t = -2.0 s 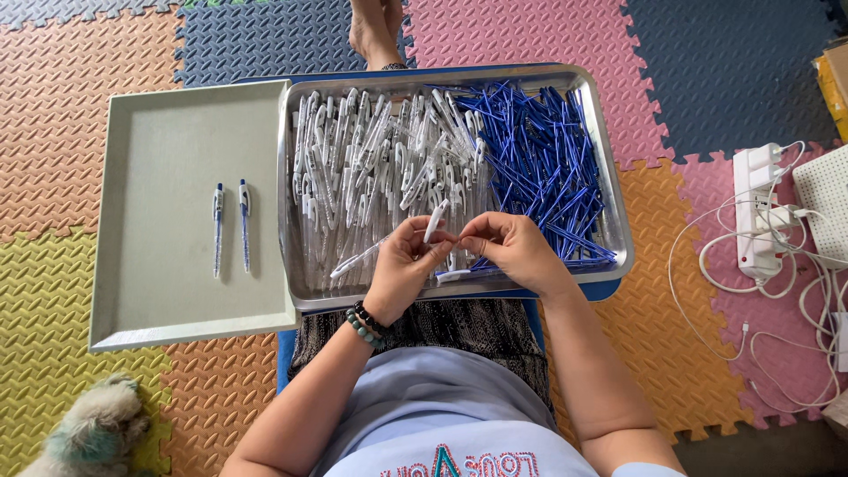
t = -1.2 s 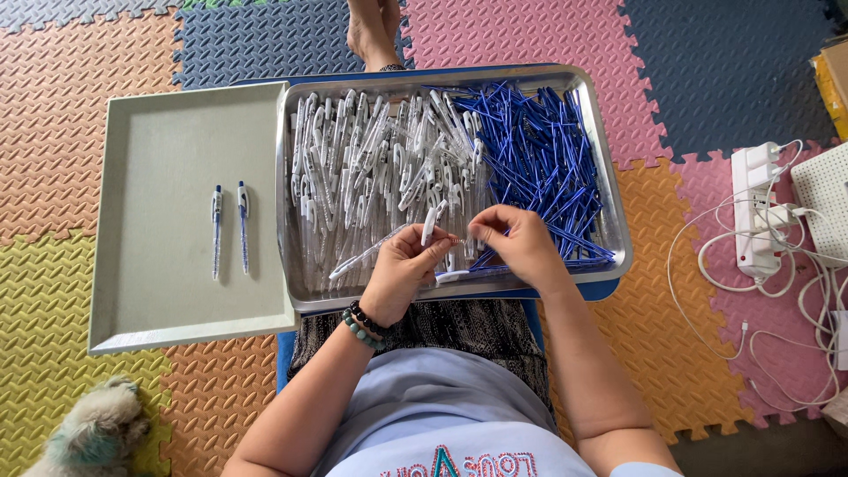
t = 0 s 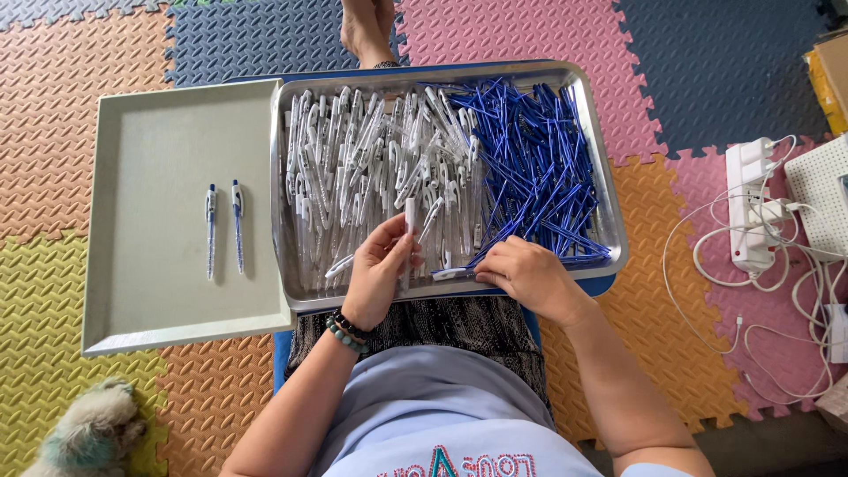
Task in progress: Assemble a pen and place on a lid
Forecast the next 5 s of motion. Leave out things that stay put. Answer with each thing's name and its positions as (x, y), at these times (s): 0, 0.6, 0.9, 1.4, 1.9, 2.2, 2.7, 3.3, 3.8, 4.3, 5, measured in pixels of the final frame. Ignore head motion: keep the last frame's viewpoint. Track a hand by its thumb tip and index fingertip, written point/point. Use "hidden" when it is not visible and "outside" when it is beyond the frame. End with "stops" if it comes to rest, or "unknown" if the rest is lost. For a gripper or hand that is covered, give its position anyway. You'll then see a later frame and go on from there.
blue ink refill: hidden (452, 251) (452, 251) (452, 251) (452, 251) (452, 251) (448, 248) (484, 171) (470, 173) (470, 172) (431, 202)
left hand: (408, 236)/(411, 216) (392, 233)/(397, 211) (401, 237)/(408, 216) (419, 245)/(425, 226) (421, 248)/(427, 229) (411, 241)/(419, 221) (411, 240)/(418, 220) (416, 242)/(422, 223) stops
right hand: (474, 275)/(484, 275) (465, 278)/(472, 275) (466, 286)/(473, 278) (459, 198)/(461, 192) (435, 207)/(435, 204) (452, 240)/(452, 236) (441, 256)/(449, 245) (509, 150)/(514, 134) (492, 150)/(496, 134) (491, 144)/(496, 128) (433, 195)/(440, 186)

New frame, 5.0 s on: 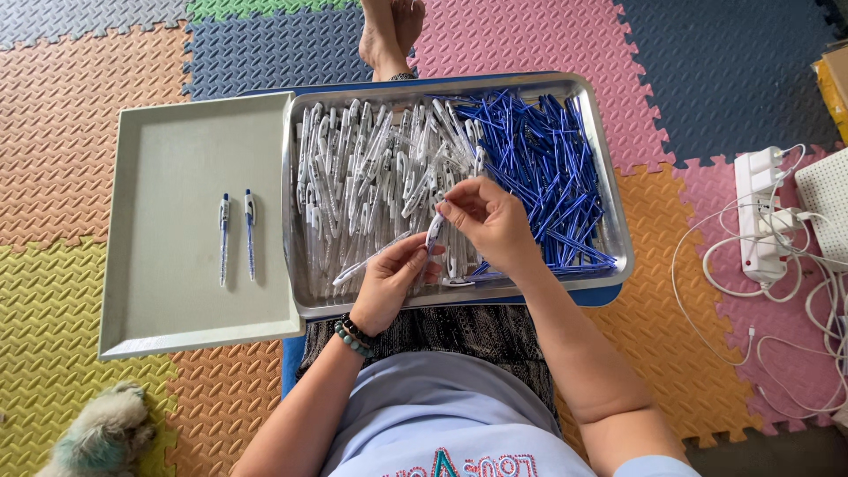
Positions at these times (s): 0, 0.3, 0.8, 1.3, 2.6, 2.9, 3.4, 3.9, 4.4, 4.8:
blue ink refill: (437, 212) (427, 251) (422, 250) (425, 252) hidden hidden hidden hidden hidden hidden
blue pen plunger: hidden hidden hidden hidden (460, 210) (453, 205) (452, 206) (447, 211) stops
right hand: (440, 205)/(447, 197) (443, 218)/(443, 212) (548, 208)/(550, 205) (517, 209)/(520, 200) (463, 205)/(462, 187) (456, 203)/(449, 189) (452, 206)/(447, 190) (450, 209)/(443, 198) (444, 215)/(439, 212) (443, 218)/(443, 218)

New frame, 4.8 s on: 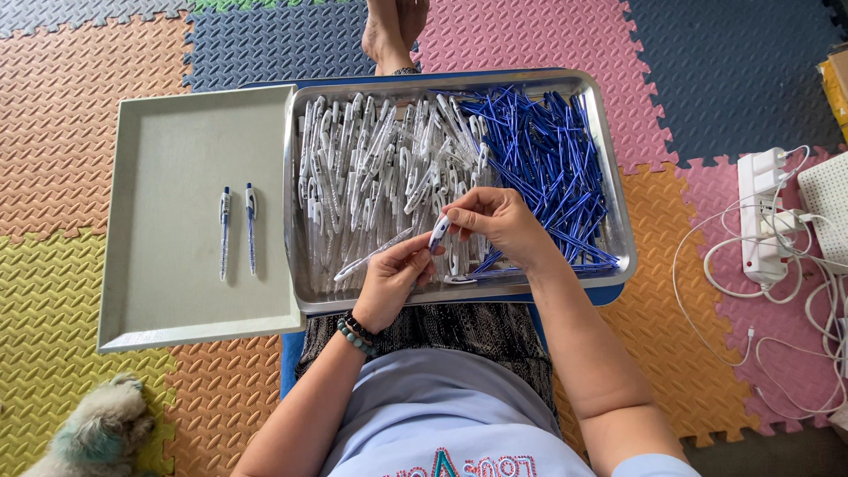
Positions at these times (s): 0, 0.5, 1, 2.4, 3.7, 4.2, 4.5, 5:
clear pen barrel with white clip: (435, 241) (435, 241) (431, 242) (223, 235) stops
blue pen plunger: (448, 210) (448, 208) (448, 206) (223, 190) stops
clear pen barrel with white clip: hidden hidden hidden hidden (449, 243) (435, 246) (432, 240) (431, 239)
left hand: (427, 253)/(434, 232) (427, 252)/(435, 233) (427, 250)/(434, 229) (430, 255)/(426, 234) (453, 261)/(451, 244) (433, 255)/(436, 232) stops
right hand: (447, 214)/(447, 213) (448, 210)/(449, 213) (476, 196)/(472, 192) (507, 263)/(512, 257) (465, 215)/(467, 203) (524, 206)/(523, 204) (529, 218)/(519, 217) (525, 212)/(531, 215)

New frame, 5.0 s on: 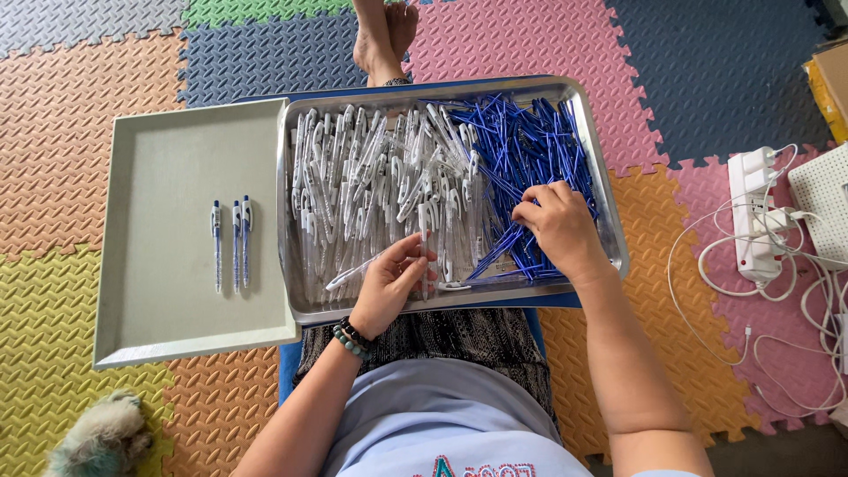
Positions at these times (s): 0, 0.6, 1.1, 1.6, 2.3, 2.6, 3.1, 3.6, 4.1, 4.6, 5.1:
blue ink refill: hidden (503, 221) (462, 178) (442, 201) (416, 250) (419, 257) (420, 254) hidden hidden hidden hidden
blue pen plunger: hidden hidden hidden hidden hidden hidden hidden (447, 237) (434, 246) (450, 203) (445, 207)
right hand: (516, 217)/(523, 219) (503, 215)/(500, 211) (461, 187)/(488, 132) (447, 200)/(446, 164) (545, 204)/(545, 201) (554, 237)/(548, 226) (522, 241)/(522, 238) (452, 239)/(448, 222) (435, 249)/(436, 235) (450, 206)/(460, 185) (445, 207)/(452, 192)

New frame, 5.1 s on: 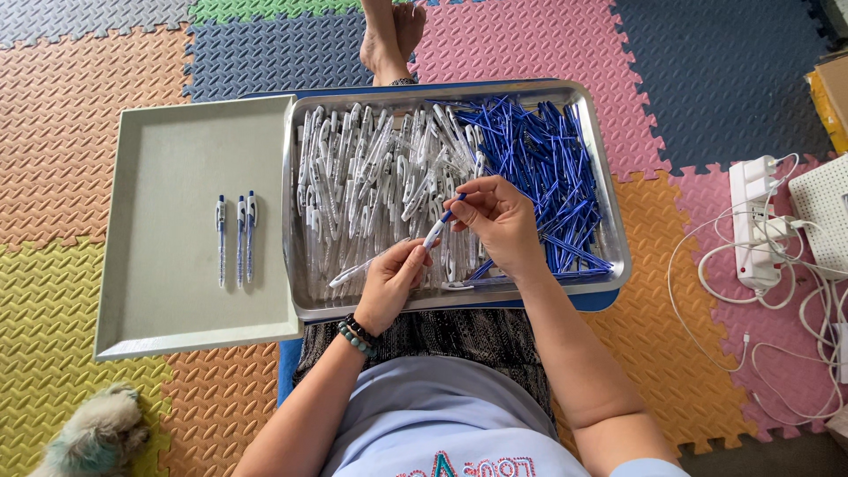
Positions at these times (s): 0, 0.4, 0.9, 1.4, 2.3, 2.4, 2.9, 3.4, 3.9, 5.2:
clear pen barrel with white clip: (427, 244) (428, 244) (426, 244) (423, 243) (421, 244) (421, 244) (425, 244) (423, 249) (423, 247) (277, 248)
blue pen plunger: (453, 207) (449, 208) (447, 206) (437, 205) (435, 215) (435, 215) (435, 212) (435, 209) (438, 209) hidden
left hand: (419, 248)/(435, 241) (420, 247)/(435, 241) (419, 247)/(436, 242) (415, 247)/(435, 243) (417, 253)/(434, 241) (417, 254)/(434, 241) (420, 254)/(434, 241) (422, 255)/(431, 236) (419, 253)/(426, 232) (351, 295)/(337, 274)
right hand: (453, 206)/(460, 191) (449, 207)/(447, 192) (450, 201)/(445, 189) (436, 202)/(434, 188) (435, 213)/(432, 211) (435, 213)/(432, 211) (442, 214)/(437, 210) (514, 222)/(515, 222) (513, 267)/(515, 266) (505, 251)/(498, 248)

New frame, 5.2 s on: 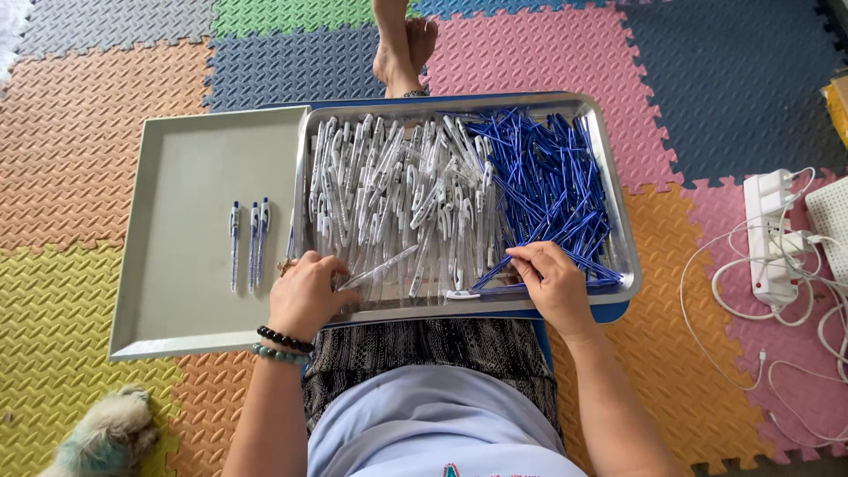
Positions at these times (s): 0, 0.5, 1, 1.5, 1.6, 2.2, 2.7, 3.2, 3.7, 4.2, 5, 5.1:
clear pen barrel with white clip: (378, 269) (396, 252) (440, 255) (440, 258) (440, 258) (437, 262) (439, 262) (431, 255) (431, 256) (438, 262) stops
blue ink refill: hidden hidden hidden hidden hidden hidden hidden hidden hidden (491, 242) (492, 213) (489, 214)
left hand: (359, 299)/(346, 278) (368, 235)/(366, 230) (440, 249)/(445, 226) (439, 252)/(450, 236) (439, 251)/(449, 237) (440, 263)/(448, 244) (442, 267)/(448, 246) (431, 259)/(435, 234) (434, 259)/(437, 237) (441, 265)/(446, 244) stops
right hand: (512, 258)/(505, 254) (513, 256)/(507, 250) (479, 223)/(484, 218) (466, 225)/(472, 219) (465, 225)/(471, 220) (460, 233)/(461, 229) (463, 232)/(459, 229) (513, 240)/(509, 237) (517, 250)/(522, 250) (507, 227)/(516, 214) (516, 189)/(519, 174) (509, 192)/(513, 177)

